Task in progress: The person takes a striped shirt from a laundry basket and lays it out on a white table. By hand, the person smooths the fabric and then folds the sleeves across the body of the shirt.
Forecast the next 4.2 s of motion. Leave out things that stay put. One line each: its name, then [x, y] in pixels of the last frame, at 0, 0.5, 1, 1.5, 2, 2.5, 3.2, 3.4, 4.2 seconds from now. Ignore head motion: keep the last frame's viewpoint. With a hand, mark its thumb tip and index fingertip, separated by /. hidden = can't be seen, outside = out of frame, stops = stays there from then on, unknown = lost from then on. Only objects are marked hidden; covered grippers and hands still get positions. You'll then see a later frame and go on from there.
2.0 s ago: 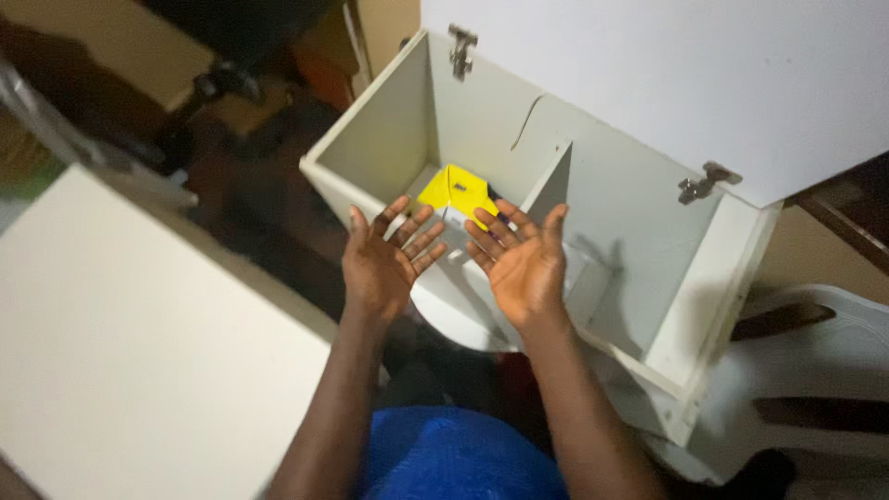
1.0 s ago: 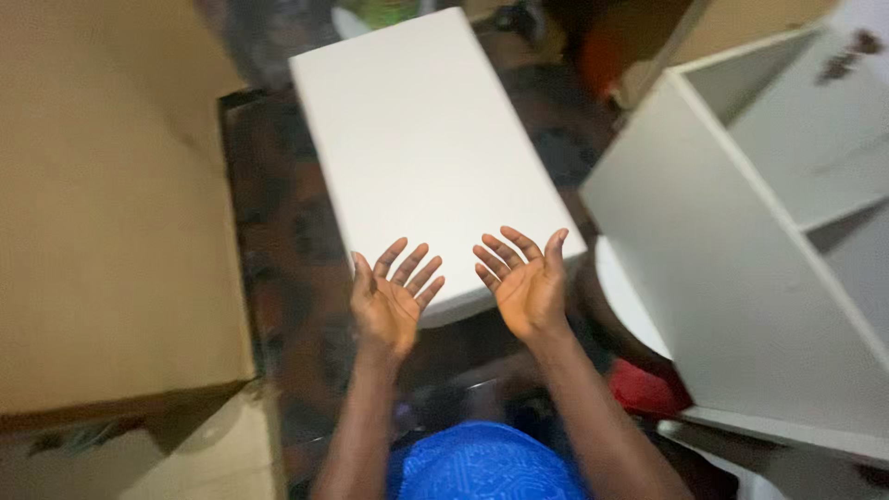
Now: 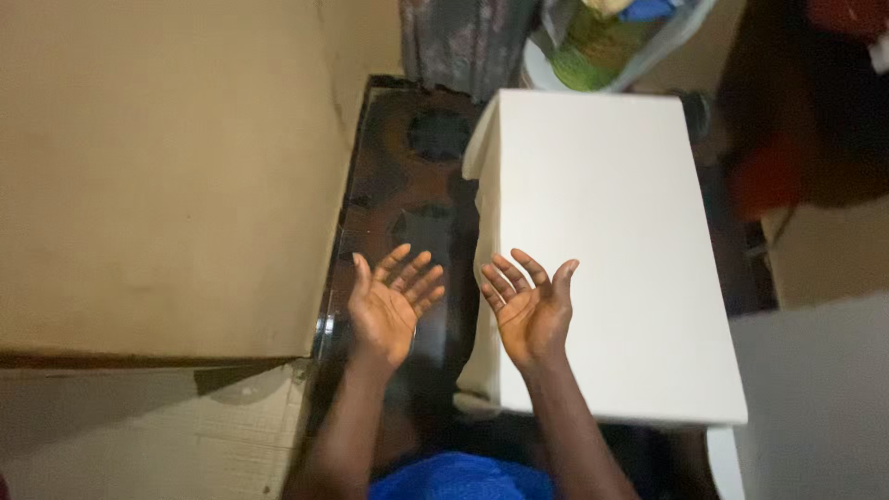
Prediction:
yellow and white striped shirt: [607, 6] [607, 6] [607, 6] [607, 6] [607, 6] [607, 6] [607, 6] [607, 6] outside
left hand: [353, 257]/[407, 249] [345, 137]/[391, 143] outside outside outside outside outside outside outside
right hand: [578, 265]/[515, 255] [527, 152]/[478, 157] outside/[407, 15] outside outside outside outside outside outside

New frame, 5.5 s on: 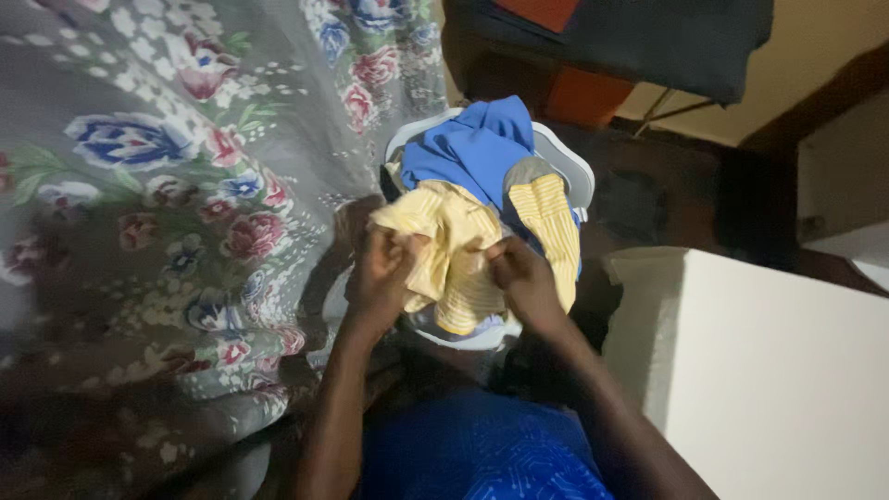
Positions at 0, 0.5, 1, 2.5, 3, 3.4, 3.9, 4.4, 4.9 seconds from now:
yellow and white striped shirt: [456, 253] [520, 285] [469, 233] [503, 196] [439, 231] [440, 210] [459, 232] [519, 240] [502, 211]
left hand: [416, 241]/[412, 223] [421, 222]/[406, 197] [425, 189]/[463, 175] [361, 114]/[367, 94] [321, 169]/[378, 132] [355, 161]/[406, 126] [336, 207]/[360, 189] [443, 271]/[415, 192] [400, 166]/[423, 153]
right hand: [488, 255]/[484, 258] [630, 211]/[595, 208] [496, 301]/[519, 235] [650, 212]/[674, 171] [461, 393]/[444, 353] [479, 276]/[498, 217] [587, 229]/[554, 213] [614, 215]/[573, 191] [574, 231]/[590, 204]

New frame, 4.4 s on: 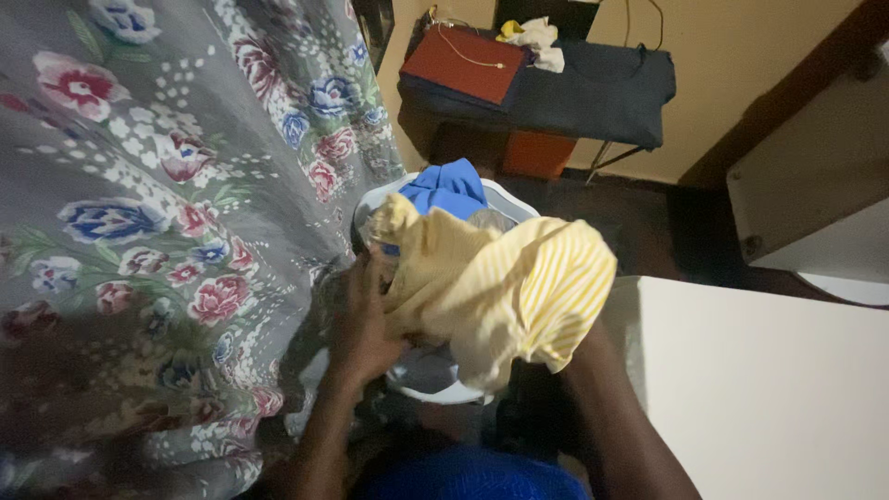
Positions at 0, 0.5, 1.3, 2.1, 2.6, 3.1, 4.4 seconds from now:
yellow and white striped shirt: [489, 285] [472, 260] [434, 264] [543, 221] [501, 237] [465, 291] [476, 286]
left hand: [423, 325]/[385, 256] [367, 235]/[388, 219] [378, 252]/[406, 240] [410, 281]/[397, 264] [433, 273]/[462, 260] [402, 261]/[416, 261] [440, 274]/[452, 265]
right hand: [566, 250]/[527, 233] [542, 267]/[554, 240] [477, 306]/[509, 229] [600, 239]/[575, 208] [560, 272]/[518, 247] [578, 271]/[573, 263] [520, 290]/[489, 278]

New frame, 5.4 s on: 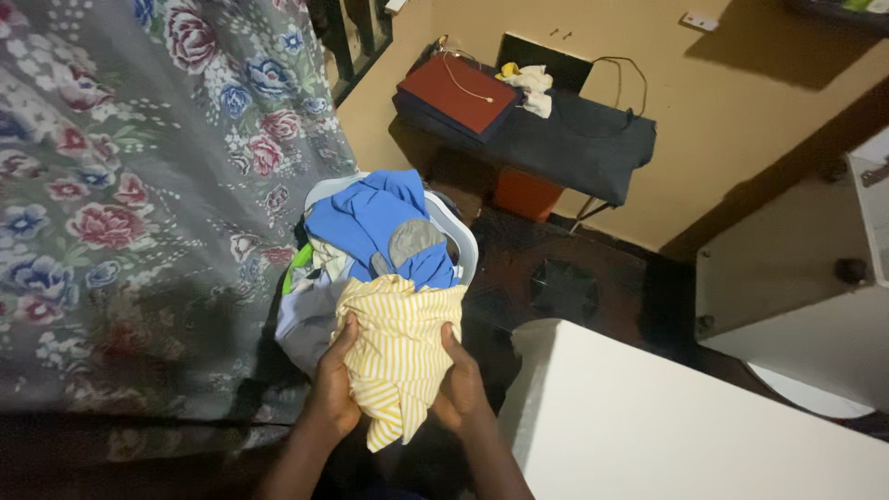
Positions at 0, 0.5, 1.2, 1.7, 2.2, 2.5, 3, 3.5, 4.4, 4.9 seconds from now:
yellow and white striped shirt: [397, 350] [375, 435] outside outside outside outside outside outside outside outside
left hand: [353, 320]/[382, 312] [318, 404]/[362, 381] outside outside outside outside outside/[817, 493] [865, 486]/[821, 471] [635, 494]/[601, 460] [598, 476]/[581, 463]
right hand: [447, 325]/[411, 315] [427, 419]/[405, 394] outside outside outside outside outside outside outside outside

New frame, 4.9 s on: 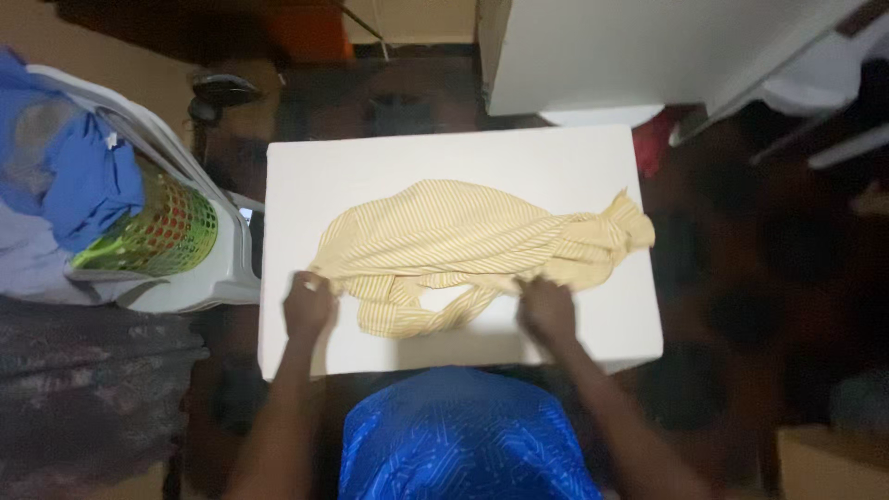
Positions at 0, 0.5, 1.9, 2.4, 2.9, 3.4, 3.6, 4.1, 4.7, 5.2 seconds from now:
yellow and white striped shirt: [458, 250] [428, 252] [444, 244] [456, 244] [449, 242] [440, 126] [440, 105] [387, 208] [394, 202] [393, 211]
left hand: [325, 279]/[313, 277] [253, 220]/[233, 192] [340, 261]/[326, 248] [409, 257]/[401, 254] [289, 223]/[289, 195] outside [47, 22]/outside [259, 276]/[244, 257] [306, 281]/[306, 289] [286, 301]/[272, 292]
right hand: [529, 297]/[520, 281] [640, 274]/[663, 244] [602, 249]/[588, 244] [460, 297]/[464, 250] [592, 184]/[602, 170] [679, 112]/[696, 66] [691, 113]/[699, 74] [527, 311]/[518, 290] [560, 298]/[586, 302] [567, 302]/[592, 303]

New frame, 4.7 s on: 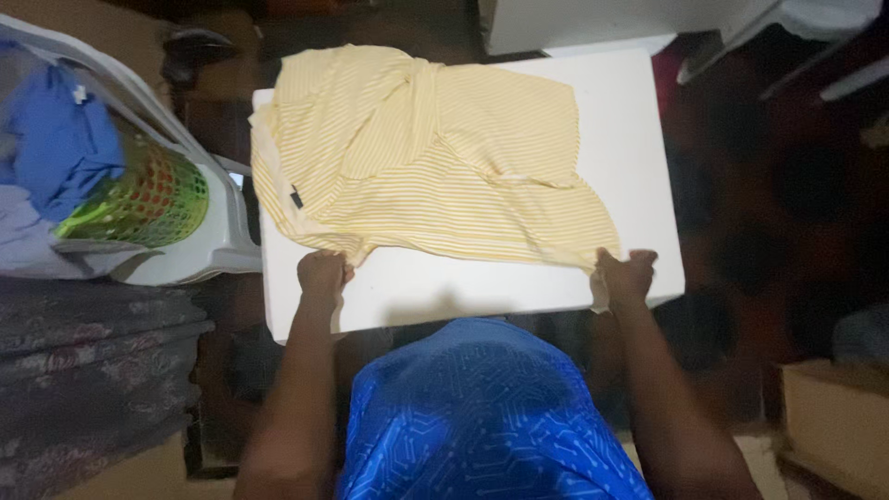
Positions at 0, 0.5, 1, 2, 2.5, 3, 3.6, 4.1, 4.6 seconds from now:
yellow and white striped shirt: [424, 160] [424, 169] [432, 169] [464, 167] [459, 160] [459, 160] [433, 159] [424, 168] [431, 164]
left hand: [338, 249]/[337, 257] [321, 270]/[305, 261] [434, 268]/[428, 248] [456, 301]/[454, 263] [460, 300]/[447, 262] [464, 292]/[452, 255] [323, 270]/[300, 280] [301, 259]/[286, 266] [396, 278]/[402, 257]
right hand: [602, 252]/[628, 255] [612, 256]/[638, 255] [508, 280]/[506, 264] [621, 137]/[625, 135] [584, 252]/[600, 211] [518, 280]/[514, 241] [557, 260]/[583, 224] [527, 288]/[546, 252] [459, 282]/[469, 243]

